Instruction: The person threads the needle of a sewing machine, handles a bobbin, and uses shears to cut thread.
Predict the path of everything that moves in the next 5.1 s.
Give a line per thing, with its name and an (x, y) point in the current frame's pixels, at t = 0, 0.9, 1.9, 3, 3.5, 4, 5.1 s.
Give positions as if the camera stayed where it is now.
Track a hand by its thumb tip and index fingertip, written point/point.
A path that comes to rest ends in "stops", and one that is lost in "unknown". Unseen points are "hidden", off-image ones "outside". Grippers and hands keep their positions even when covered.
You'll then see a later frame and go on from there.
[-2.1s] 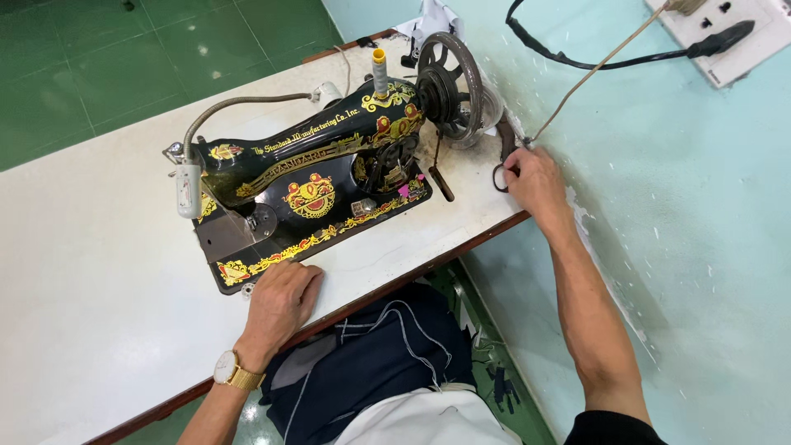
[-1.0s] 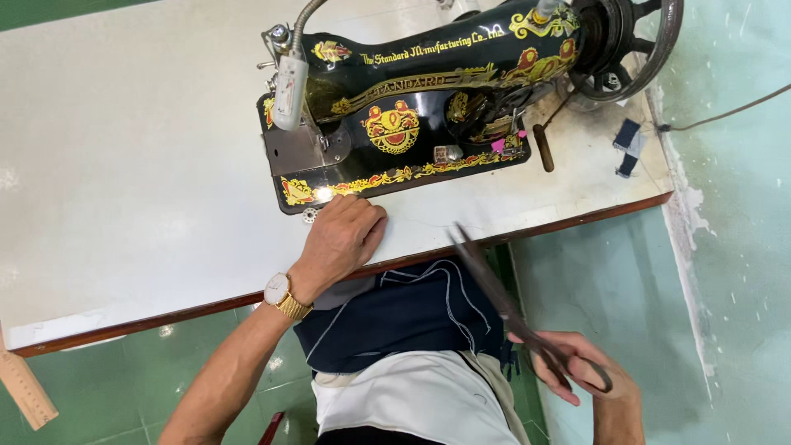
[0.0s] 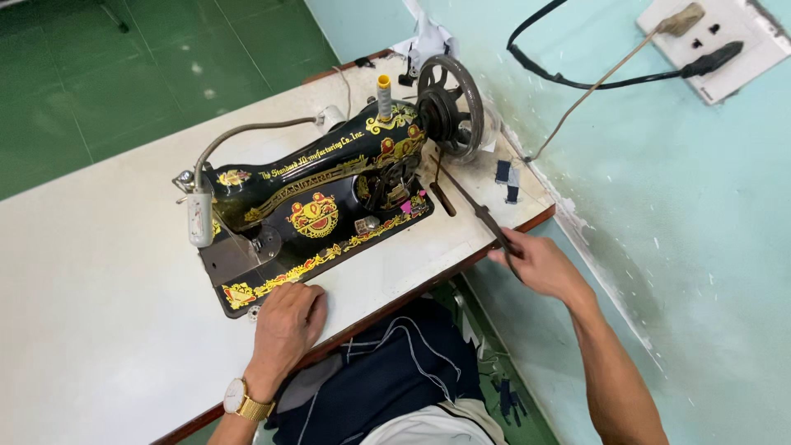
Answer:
large dark metal shears: (484, 219) (465, 180) stops
left hand: (323, 296)/(321, 299) (212, 245)/(211, 242) (187, 196)/(184, 189) (183, 196)/(182, 189) (176, 199)/(178, 190) (166, 271)/(148, 235) (214, 219)/(214, 228)
right hand: (490, 254)/(495, 233) (415, 215)/(411, 206) (216, 205)/(206, 193) (198, 202)/(183, 194) (176, 204)/(177, 200) (242, 269)/(250, 270) (212, 229)/(213, 252)

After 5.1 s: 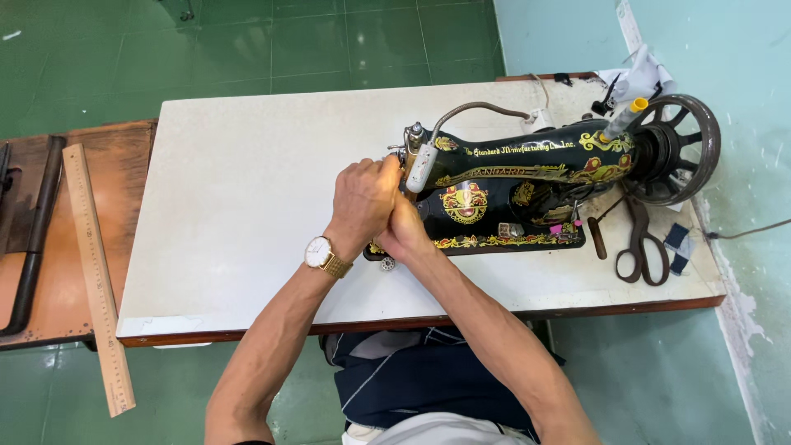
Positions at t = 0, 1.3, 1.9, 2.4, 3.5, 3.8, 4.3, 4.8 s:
left hand: (398, 169)/(392, 176) (410, 228)/(421, 228) (403, 219)/(404, 218) (397, 214)/(394, 224) (404, 207)/(409, 204) stops
right hand: (381, 177)/(373, 196) (407, 227)/(425, 235) (418, 222)/(417, 219) (422, 222)/(421, 216) (447, 193)/(462, 187) (458, 191)/(464, 184) (437, 187)/(446, 205) (454, 197)/(456, 194)

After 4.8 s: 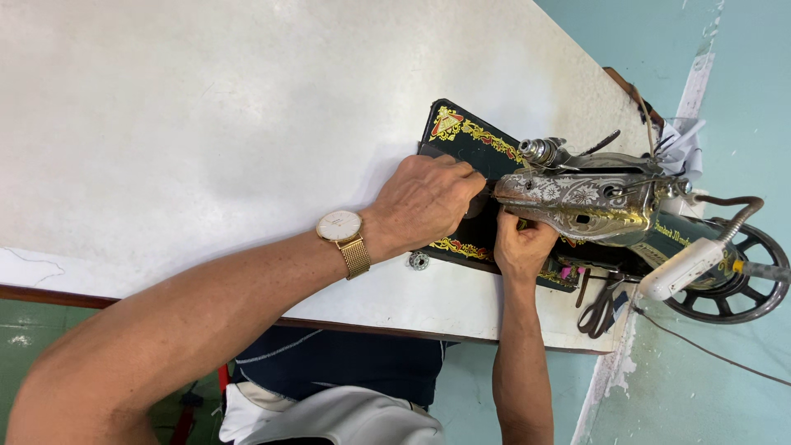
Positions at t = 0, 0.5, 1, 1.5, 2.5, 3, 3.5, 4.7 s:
square metal slide plate: (433, 151) (433, 151) (433, 151) (433, 151) (433, 151) (408, 158) stops
left hand: (463, 190)/(468, 192) (463, 188)/(472, 188) (464, 189)/(473, 189) (466, 188)/(471, 191) (449, 186)/(472, 182) (443, 233)/(443, 179) (449, 190)/(450, 179) (423, 177)/(417, 169)
right hand: (511, 200)/(512, 195) (503, 192)/(506, 217) (500, 187)/(502, 216) (491, 188)/(496, 210) (551, 190)/(551, 190) (551, 195)/(541, 214) (551, 202)/(546, 202) (516, 205)/(514, 206)

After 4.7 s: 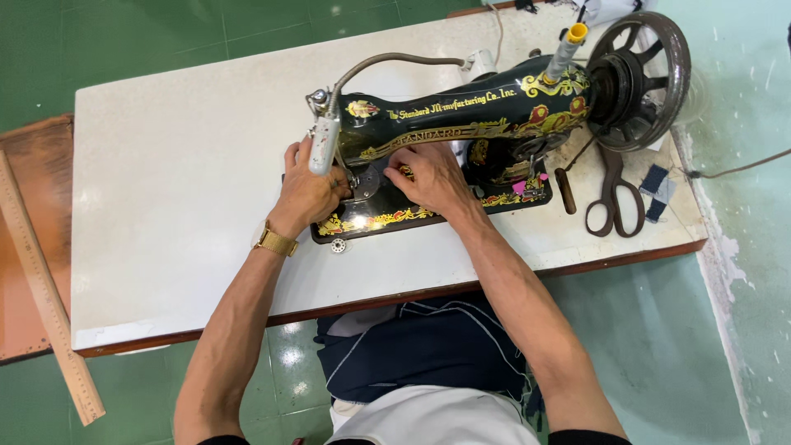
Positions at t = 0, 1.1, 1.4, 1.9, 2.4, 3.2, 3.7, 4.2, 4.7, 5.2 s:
shiny metal bobbin case: hidden (347, 296) (391, 305) (456, 318) (471, 351) (471, 332) (463, 315) (457, 309) (457, 315) (446, 335)
bobbin with dark thread: hidden (347, 297) (393, 306) (459, 318) (486, 346) (490, 326) (482, 319) (476, 310) (472, 299) (480, 328)
left hand: (350, 191)/(346, 188) (345, 312)/(348, 314) (437, 330)/(431, 323) (469, 334)/(476, 307) (467, 364)/(475, 351) (475, 343)/(480, 325) (460, 331)/(456, 306) (461, 323)/(459, 306) (463, 327)/(464, 311) (448, 349)/(450, 330)
right hand: (389, 167)/(394, 168) (395, 260)/(380, 259) (436, 300)/(426, 317) (467, 312)/(446, 303) (480, 348)/(477, 333) (486, 329)/(487, 316) (480, 329)/(483, 304) (477, 330)/(479, 307) (472, 311)/(478, 301) (485, 341)/(491, 331)

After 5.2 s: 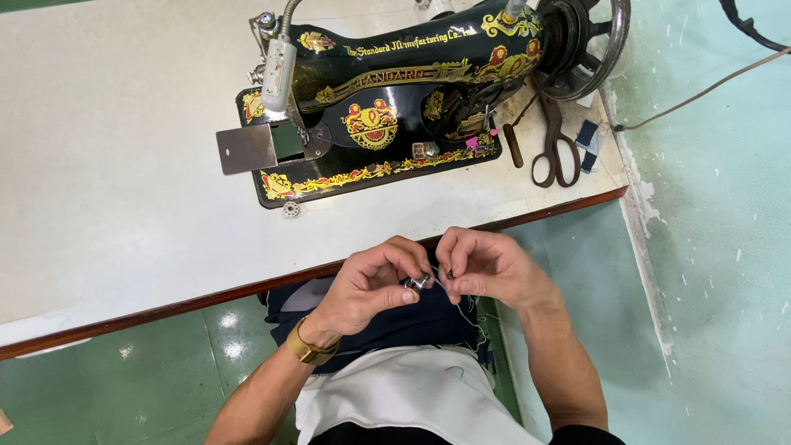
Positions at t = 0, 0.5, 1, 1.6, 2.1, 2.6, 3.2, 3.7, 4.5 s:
shiny metal bobbin case: (418, 283) (424, 300) (413, 271) (412, 274) (399, 253) (398, 249) (392, 241) (402, 258) (401, 279)
bobbin with dark thread: (449, 274) (449, 268) (446, 246) hidden hidden hidden hidden hidden (447, 208)
left hand: (420, 297)/(421, 278) (424, 315)/(423, 298) (419, 286)/(414, 264) (421, 287)/(412, 268) (400, 263)/(392, 249) (396, 257)/(390, 243) (396, 251)/(387, 234) (406, 269)/(401, 249) (409, 290)/(405, 276)
right hand: (455, 286)/(459, 276) (453, 272)/(454, 259) (453, 252)/(455, 244) (441, 213)/(435, 206) (445, 213)/(432, 217) (403, 252)/(407, 246) (401, 263)/(404, 265) (418, 226)/(414, 225) (425, 206)/(416, 206)

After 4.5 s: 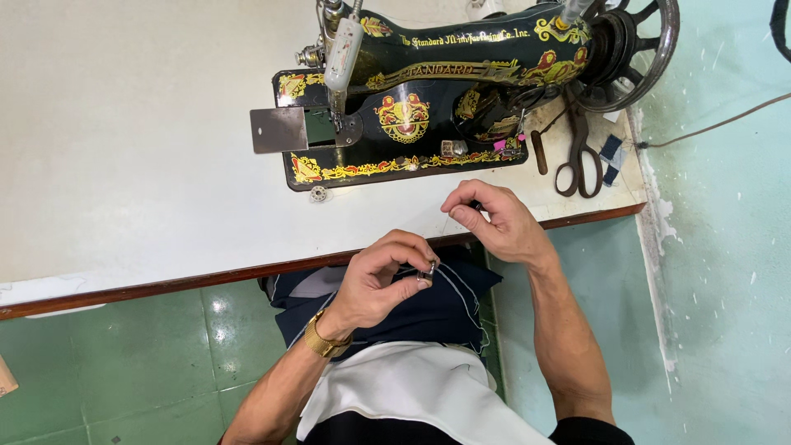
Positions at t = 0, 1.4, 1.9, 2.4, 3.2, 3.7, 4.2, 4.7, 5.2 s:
shiny metal bobbin case: (426, 271) (401, 223) (412, 241) (436, 218) (410, 230) (422, 212) (401, 211) (433, 185) (416, 205)
bobbin with dark thread: (476, 206) (452, 227) hidden hidden hidden hidden hidden hidden hidden
perforated silver bobbin with light thread: (319, 194) (319, 194) (319, 194) (319, 194) (319, 194) (319, 194) (319, 194) (319, 194) (339, 197)
left hand: (433, 283)/(432, 268) (401, 231)/(387, 210) (412, 244)/(414, 232) (435, 231)/(433, 212) (412, 239)/(406, 221) (422, 223)/(415, 198) (400, 223)/(387, 196) (280, 197)/(282, 183) (347, 207)/(345, 186)
right hand: (453, 202)/(445, 201) (414, 231)/(414, 220) (424, 231)/(426, 233) (491, 246)/(489, 247) (632, 66)/(638, 41) (455, 208)/(443, 192) (408, 214)/(408, 193) (433, 195)/(432, 174) (420, 201)/(406, 192)

